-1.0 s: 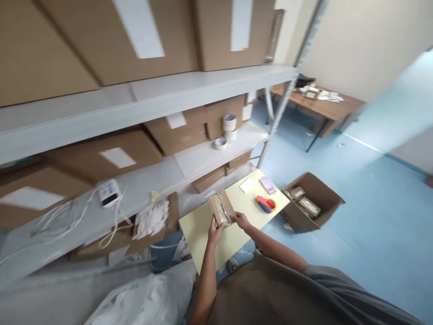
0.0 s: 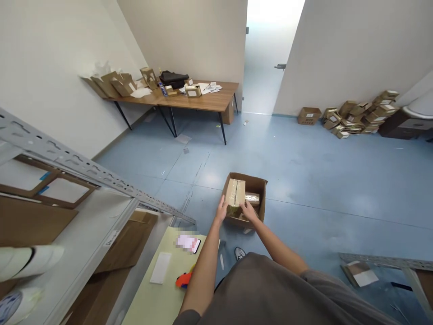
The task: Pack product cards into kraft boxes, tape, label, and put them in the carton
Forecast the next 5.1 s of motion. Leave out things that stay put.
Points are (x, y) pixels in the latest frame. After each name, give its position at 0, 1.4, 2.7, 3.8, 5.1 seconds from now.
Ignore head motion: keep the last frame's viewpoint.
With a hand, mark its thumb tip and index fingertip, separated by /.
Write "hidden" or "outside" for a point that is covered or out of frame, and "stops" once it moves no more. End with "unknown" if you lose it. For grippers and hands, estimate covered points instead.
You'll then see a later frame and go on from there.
small kraft box with white label: (235, 193) (239, 203) stops
orange and blue tape dispenser: (184, 281) (184, 281) (202, 271) outside outside
left hand: (227, 200)/(224, 195) outside outside outside outside
right hand: (240, 202)/(241, 199) outside/(126, 306) (209, 284)/(205, 276) outside outside

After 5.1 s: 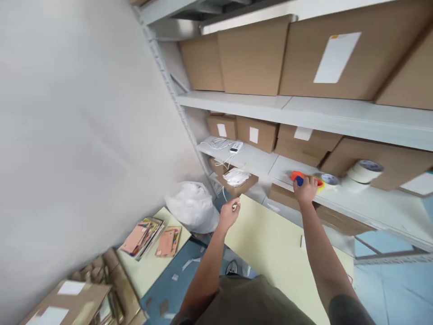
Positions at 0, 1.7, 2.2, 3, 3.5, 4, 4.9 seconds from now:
pink product card pack: (166, 243) (147, 250) (145, 252) (192, 228) (263, 237) (269, 218) (252, 201)
left hand: (239, 205)/(242, 199) (156, 257)/(160, 253) (157, 260)/(157, 260) (191, 234)/(193, 227) (251, 239)/(256, 219) (266, 225)/(270, 213) (252, 211)/(259, 203)
right hand: (295, 182)/(300, 177) (172, 258)/(173, 246) (167, 258)/(166, 249) (204, 230)/(208, 221) (269, 247)/(272, 230) (269, 234)/(275, 216) (251, 217)/(257, 207)

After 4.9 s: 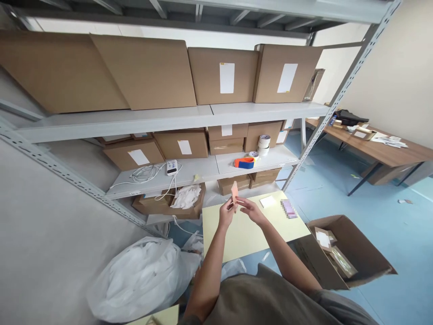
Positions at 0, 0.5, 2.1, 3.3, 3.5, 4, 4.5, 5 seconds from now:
orange and blue tape dispenser: (244, 162) (244, 162) (244, 162) (244, 162) (244, 162) (241, 162) (240, 164) (251, 196)
pink product card pack: (235, 195) (241, 192) (236, 217) (211, 217) stops
right hand: (241, 208)/(238, 198) (247, 197)/(244, 191) (241, 219)/(241, 219) (242, 211)/(239, 203) (250, 196)/(248, 189) (248, 167)/(245, 161) (244, 168)/(243, 164) (254, 200)/(253, 198)

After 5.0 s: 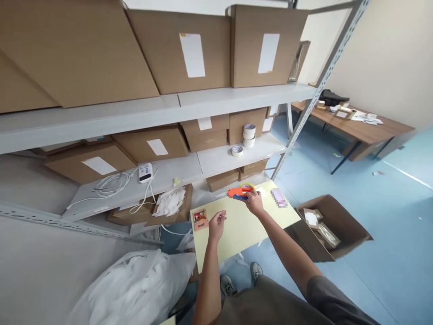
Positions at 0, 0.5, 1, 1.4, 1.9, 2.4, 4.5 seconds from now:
orange and blue tape dispenser: (241, 193) (270, 214) (279, 213) stops
left hand: (225, 213)/(226, 212) (246, 220)/(245, 220) (239, 227)/(234, 223) (202, 248)/(196, 242) (127, 312)/(119, 311) outside unknown
right hand: (244, 199)/(243, 196) (275, 218)/(271, 216) (268, 212)/(266, 207) (230, 221)/(226, 216) (156, 275)/(150, 270) (126, 316)/(125, 317) (153, 265)/(141, 265)

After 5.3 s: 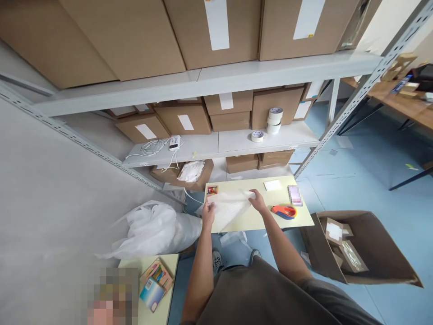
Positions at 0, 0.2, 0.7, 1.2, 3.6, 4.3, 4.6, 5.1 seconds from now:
pink product card pack: (212, 191) (212, 191) (212, 191) (212, 191) (204, 194) (225, 206) (227, 204) (238, 206)
translucent white foam wrap sheet: (229, 207) (230, 208) (236, 207) (237, 209) (251, 212) (251, 212) (247, 208) (244, 211)
left hand: (214, 202)/(214, 203) (209, 205)/(210, 202) (215, 196)/(216, 194) unknown
right hand: (249, 198)/(249, 192) (252, 199)/(252, 197) (259, 199)/(264, 205) (256, 199)/(258, 200) (207, 200)/(211, 197) (228, 217)/(226, 212) (225, 209)/(225, 207) (245, 209)/(245, 207)

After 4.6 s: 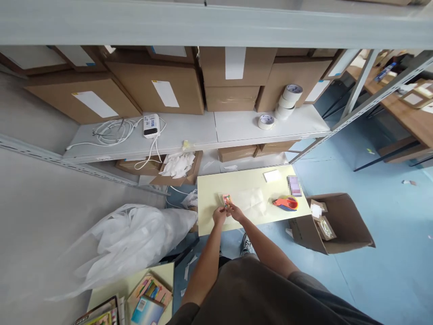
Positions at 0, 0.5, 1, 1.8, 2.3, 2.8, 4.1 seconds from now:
pink product card pack: (227, 202) (240, 203) (238, 202) (247, 200) (228, 198) (199, 190) (212, 211)
translucent white foam wrap sheet: (245, 201) (241, 204) (239, 206) (246, 206) (229, 203) (204, 194) (213, 215)
left hand: (227, 208)/(227, 209) (247, 216)/(248, 212) (234, 209)/(233, 206) (248, 211)/(249, 206) (227, 208)/(224, 203) (202, 202)/(202, 194) (191, 288)/(181, 279)
right hand: (226, 208)/(225, 205) (246, 205)/(245, 202) (242, 208)/(239, 206) (256, 209)/(254, 206) (234, 203)/(233, 202) (208, 195)/(210, 192) (215, 250)/(208, 241)

